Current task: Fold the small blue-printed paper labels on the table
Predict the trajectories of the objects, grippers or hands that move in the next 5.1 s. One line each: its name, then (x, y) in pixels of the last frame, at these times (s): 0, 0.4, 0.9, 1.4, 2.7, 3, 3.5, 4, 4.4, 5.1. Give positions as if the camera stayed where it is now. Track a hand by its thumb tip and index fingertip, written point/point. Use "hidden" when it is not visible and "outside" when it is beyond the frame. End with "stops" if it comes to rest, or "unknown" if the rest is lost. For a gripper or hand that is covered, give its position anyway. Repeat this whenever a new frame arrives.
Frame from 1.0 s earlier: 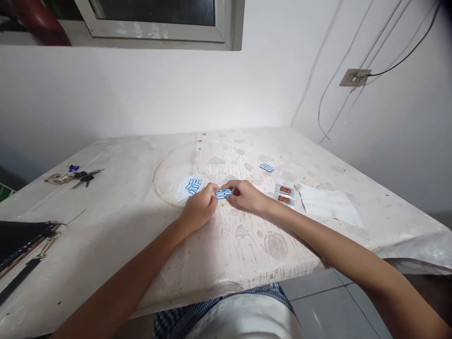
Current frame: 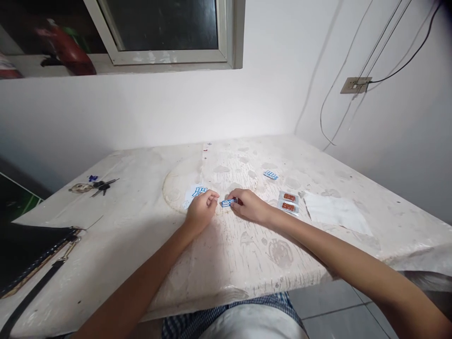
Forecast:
blue-printed label: hidden hidden (200, 192) (200, 193) (207, 184) (223, 201) hidden hidden hidden hidden
left hand: (216, 199)/(219, 199) (219, 204)/(223, 205) (201, 192)/(198, 188) (204, 196)/(200, 185) (209, 186)/(204, 181) (224, 199)/(220, 196) (226, 204)/(228, 205) (226, 205)/(230, 206) (220, 204)/(223, 204) (227, 203)/(228, 207)

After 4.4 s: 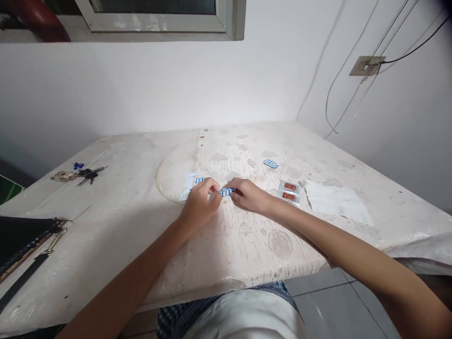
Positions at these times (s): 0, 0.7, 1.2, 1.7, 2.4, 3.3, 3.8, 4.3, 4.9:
blue-printed label: hidden (195, 189) (195, 189) (195, 189) (198, 191) (198, 195) (229, 198) hidden hidden
left hand: (216, 193)/(220, 194) (224, 193)/(224, 197) (228, 193)/(227, 200) (228, 193)/(227, 200) (200, 197)/(199, 189) (195, 191)/(200, 185) (225, 196)/(227, 191) (226, 193)/(230, 192) (200, 183)/(200, 179)

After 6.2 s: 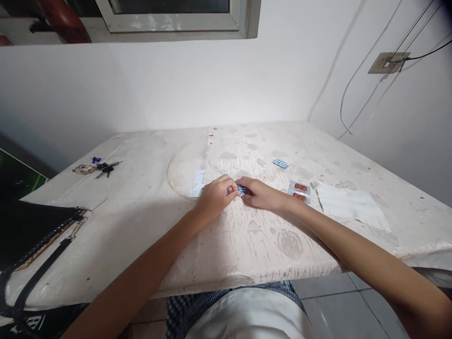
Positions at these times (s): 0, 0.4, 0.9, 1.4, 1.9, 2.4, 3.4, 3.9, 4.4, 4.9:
blue-printed label: (210, 190) (210, 190) (209, 191) (209, 191) (230, 192) hidden hidden hidden hidden hidden
left hand: (239, 192)/(235, 195) (239, 191)/(236, 195) (234, 187)/(235, 191) (212, 195)/(209, 192) (226, 192)/(226, 192) (236, 192)/(241, 195) (196, 205)/(197, 197) (214, 196)/(214, 191) (227, 196)/(230, 205) (230, 196)/(233, 204)

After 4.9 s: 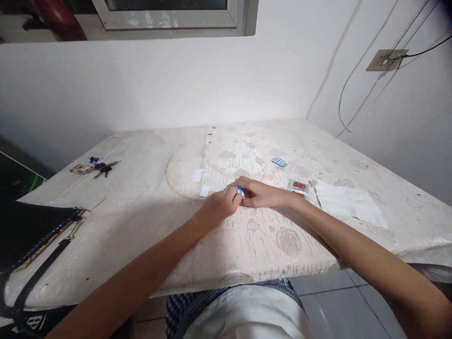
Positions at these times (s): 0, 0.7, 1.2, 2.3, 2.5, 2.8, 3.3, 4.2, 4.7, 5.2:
stack of blue-printed labels: (240, 192) (235, 191) (232, 185) (234, 191) (235, 190) (235, 188) (229, 192) stops
blue-printed label: (198, 176) (198, 176) (198, 176) (198, 176) (198, 176) (198, 176) (208, 179) (227, 185) hidden hidden
left hand: (229, 195)/(232, 203) (228, 192)/(233, 187) (230, 188)/(228, 188) (232, 192)/(227, 195) (233, 192)/(228, 194) (229, 191)/(228, 193) (209, 171)/(200, 174) (220, 186)/(222, 189) (223, 195)/(218, 202) (212, 184)/(200, 190)
right hand: (244, 202)/(234, 198) (244, 193)/(233, 195) (238, 189)/(228, 185) (240, 195)/(225, 185) (241, 194)/(226, 186) (240, 193)/(225, 183) (238, 193)/(225, 180) (238, 192)/(227, 179) (238, 197)/(227, 175) (239, 192)/(227, 176)

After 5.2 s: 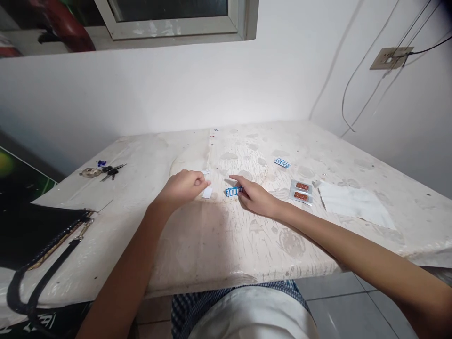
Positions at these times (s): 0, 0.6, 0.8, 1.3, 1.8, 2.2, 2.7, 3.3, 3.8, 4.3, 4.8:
blue-printed label: (207, 192) (208, 195) (208, 194) (208, 196) (208, 195) (205, 193) (220, 188) (235, 194) hidden hidden hidden
left hand: (214, 185)/(204, 191) (213, 201)/(210, 193) (211, 198)/(209, 197) (209, 199)/(210, 196) (206, 201)/(210, 195) (207, 188)/(209, 193) (227, 189)/(232, 184) (230, 192)/(232, 198) (227, 190)/(228, 195) (233, 188)/(234, 194) (208, 176)/(206, 169)

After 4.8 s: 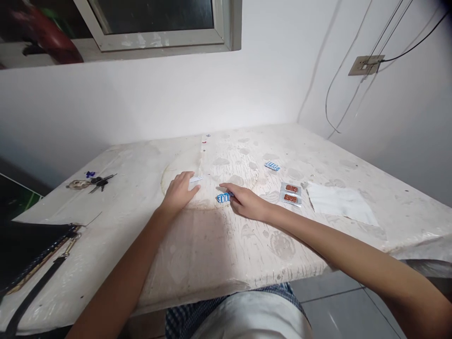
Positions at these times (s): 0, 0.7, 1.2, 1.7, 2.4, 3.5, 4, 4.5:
stack of blue-printed labels: (224, 198) (224, 197) (225, 198) (228, 196) (226, 196) (225, 188) (219, 186) (208, 184)
blue-printed label: (272, 166) (272, 166) (272, 166) (272, 166) (272, 166) (269, 162) (262, 160) (279, 157)
blue-printed label: (196, 179) (201, 175) (223, 196) hidden hidden hidden hidden hidden
left hand: (200, 183)/(198, 176) (199, 180)/(200, 179) (216, 199)/(218, 202) (220, 198)/(222, 204) (221, 199)/(220, 203) (226, 191)/(223, 196) (221, 189)/(218, 193) (217, 182)/(215, 191)
right hand: (232, 199)/(219, 186) (232, 199)/(220, 186) (233, 198)/(220, 185) (235, 201)/(220, 186) (234, 200)/(220, 184) (266, 165)/(266, 154) (271, 166)/(263, 159) (279, 163)/(273, 150)

